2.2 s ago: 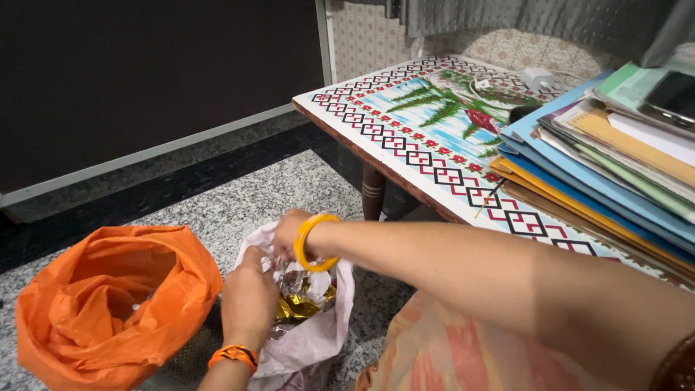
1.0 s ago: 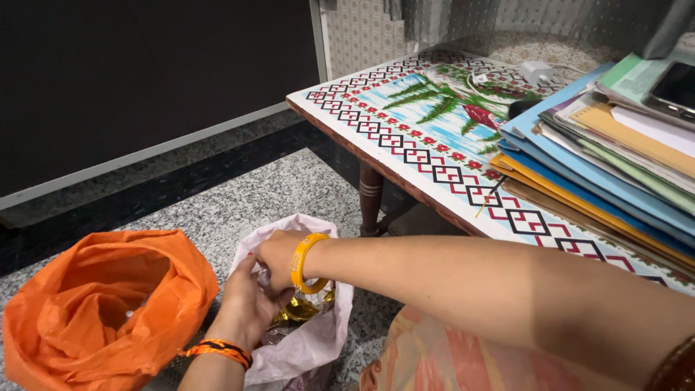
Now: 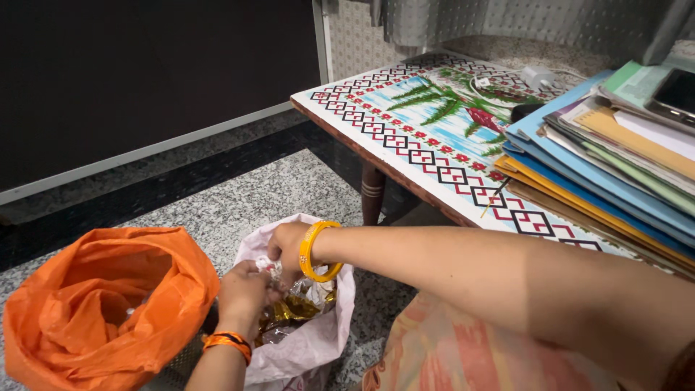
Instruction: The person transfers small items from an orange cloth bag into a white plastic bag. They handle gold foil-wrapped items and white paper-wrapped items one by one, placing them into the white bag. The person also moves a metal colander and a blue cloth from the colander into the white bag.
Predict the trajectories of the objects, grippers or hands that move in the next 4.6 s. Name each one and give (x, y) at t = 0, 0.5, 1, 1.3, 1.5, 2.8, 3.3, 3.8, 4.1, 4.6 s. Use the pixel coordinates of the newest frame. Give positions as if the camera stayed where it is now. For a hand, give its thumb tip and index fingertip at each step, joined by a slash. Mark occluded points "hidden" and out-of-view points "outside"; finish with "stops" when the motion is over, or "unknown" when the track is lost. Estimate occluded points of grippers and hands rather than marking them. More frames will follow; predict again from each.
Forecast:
left hand: (269, 274)/(269, 272) (274, 264)/(283, 266) (262, 270)/(268, 256) (258, 265)/(257, 256) (255, 265)/(255, 256) (251, 267)/(264, 262) (260, 264)/(265, 267) (266, 262)/(265, 271) (259, 265)/(267, 266) (278, 268)/(269, 254)
right hand: (288, 289)/(275, 260) (292, 270)/(288, 255) (294, 297)/(269, 258) (272, 277)/(265, 257) (266, 271)/(255, 247) (278, 270)/(280, 268) (271, 268)/(285, 262) (273, 286)/(286, 272) (273, 282)/(277, 269) (287, 259)/(286, 255)

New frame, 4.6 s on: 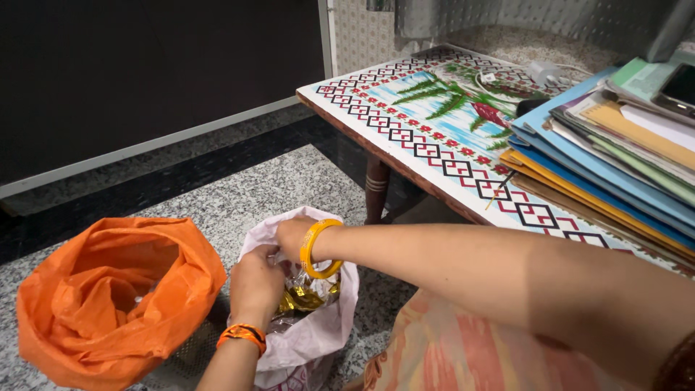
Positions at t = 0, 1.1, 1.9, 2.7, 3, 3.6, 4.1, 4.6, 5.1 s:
crumpled white paper scrap: (277, 258) (272, 252) (272, 259) (270, 255) (281, 251) (292, 249) (277, 262) (280, 259) (291, 260)
left hand: (283, 263)/(274, 249) (291, 267)/(272, 244) (268, 259)/(268, 253) (276, 258)/(272, 258) (269, 252)/(267, 243) (284, 257)/(277, 249) (294, 272)/(292, 249) (287, 266)/(283, 273) (281, 266)/(280, 260)
right hand: (291, 254)/(290, 251) (282, 259)/(287, 251) (306, 232)/(311, 237) (282, 246)/(286, 244) (283, 241)/(286, 247) (300, 239)/(304, 240) (285, 267)/(285, 260) (295, 247)/(296, 252) (301, 251)/(292, 249)

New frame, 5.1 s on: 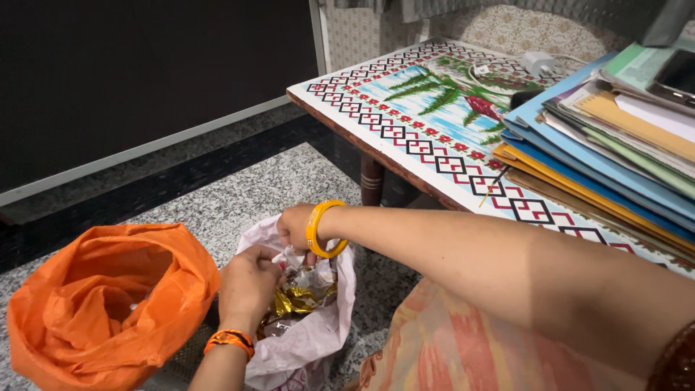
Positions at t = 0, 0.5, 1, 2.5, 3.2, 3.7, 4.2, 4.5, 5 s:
left hand: (278, 266)/(277, 260) (271, 268)/(268, 269) (269, 267)/(265, 266) (275, 257)/(280, 254) (290, 266)/(277, 255) (287, 261)/(278, 246) (295, 267)/(283, 267) (283, 261)/(283, 270) (274, 262)/(268, 266)
right hand: (298, 251)/(289, 249) (267, 247)/(286, 253) (280, 250)/(275, 251) (300, 256)/(286, 249) (287, 255)/(282, 247) (299, 255)/(290, 244) (292, 229)/(286, 232) (294, 233)/(284, 236) (281, 254)/(279, 255)

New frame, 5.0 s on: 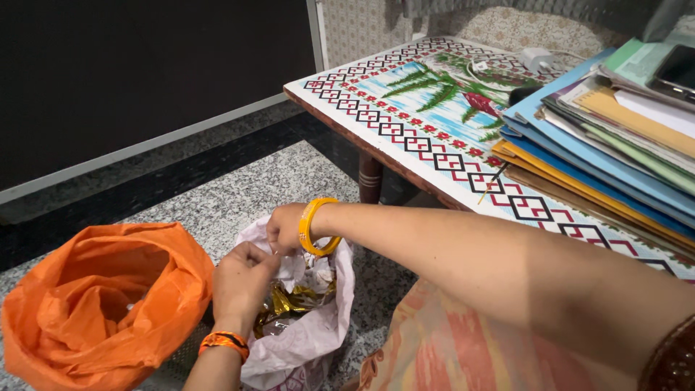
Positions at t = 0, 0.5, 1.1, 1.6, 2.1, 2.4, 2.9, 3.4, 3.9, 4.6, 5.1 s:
crumpled white paper scrap: (286, 263) (278, 254) (280, 254) (292, 265) (292, 269) (264, 243) (275, 262) (283, 256) (283, 258) (282, 250) (264, 262)
left hand: (273, 260)/(267, 265) (275, 255)/(265, 246) (264, 260)/(265, 252) (275, 256)/(275, 263) (271, 258)/(275, 260) (265, 268)/(275, 268) (265, 274)/(270, 259) (271, 262)/(272, 246) (273, 257)/(270, 239) (275, 247)/(274, 253) (255, 246)/(263, 246)
right hand: (280, 253)/(278, 253) (293, 259)/(281, 244) (296, 247)/(285, 238) (292, 251)/(292, 243) (287, 258)/(288, 251) (240, 222)/(241, 211) (282, 260)/(271, 257) (291, 259)/(289, 245) (287, 256)/(277, 240) (286, 252)/(294, 247) (259, 252)/(260, 255)

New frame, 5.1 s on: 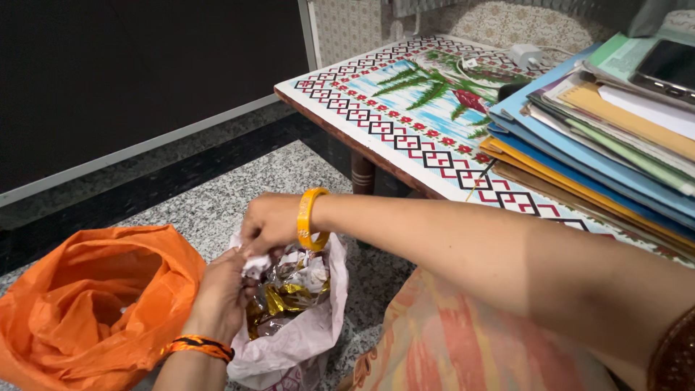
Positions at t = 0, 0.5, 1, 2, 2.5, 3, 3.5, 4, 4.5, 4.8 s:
orange cloth bag: (101, 305) (101, 305) (101, 305) (70, 291) (82, 270) (77, 266) (88, 290) (124, 303) (100, 306) (100, 306)
crumpled white paper scrap: (256, 264) (266, 287) hidden hidden hidden hidden hidden hidden hidden hidden
crumpled white paper wad: hidden hidden hidden hidden hidden hidden (113, 278) (193, 220) (265, 231) (279, 225)
left hand: (248, 249)/(256, 248) (241, 256)/(247, 263) (100, 235)/(94, 220) (38, 297)/(12, 234) (65, 258)/(21, 199) (66, 240)/(0, 187) (50, 269)/outside (96, 271)/(74, 242) (269, 253)/(262, 236) (269, 269)/(263, 250)
right hand: (251, 255)/(252, 257) (261, 278)/(266, 276) (213, 232)/(212, 213) (112, 295)/(123, 284) (130, 270)/(111, 282) (131, 257)/(109, 263) (120, 297)/(129, 284) (200, 245)/(200, 242) (270, 241)/(272, 243) (286, 232)/(287, 230)

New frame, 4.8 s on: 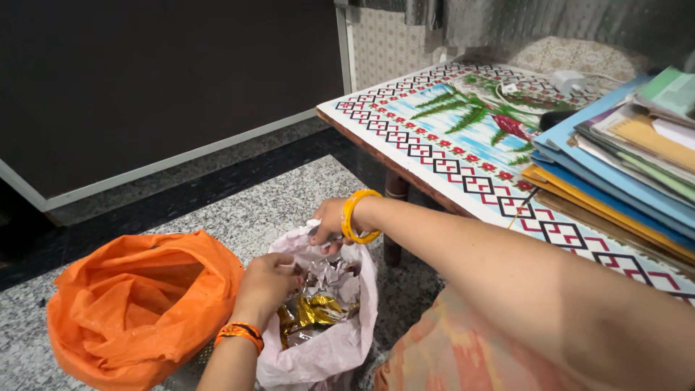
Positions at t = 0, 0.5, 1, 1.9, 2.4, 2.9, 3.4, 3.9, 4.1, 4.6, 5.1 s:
crumpled white paper wad: (307, 238) (301, 248) (306, 262) (308, 262) (297, 265) (283, 257) (291, 260) (293, 257) (297, 255) (298, 259) (318, 252)
left hand: (295, 280)/(290, 261) (301, 253)/(295, 245) (294, 268)/(288, 259) (296, 255)/(303, 251) (292, 266)/(293, 260) (289, 264)/(278, 242) (278, 273)/(276, 252) (279, 262)/(278, 251) (277, 251)/(285, 249) (291, 259)/(290, 253) (310, 243)/(311, 237)
right hand: (314, 245)/(315, 243) (316, 270)/(307, 263) (327, 266)/(310, 253) (311, 257)/(303, 251) (303, 258)/(292, 250) (296, 263)/(292, 251) (285, 243)/(286, 242) (289, 248)/(290, 251) (297, 231)/(294, 232) (297, 245)/(297, 243) (306, 232)/(310, 236)

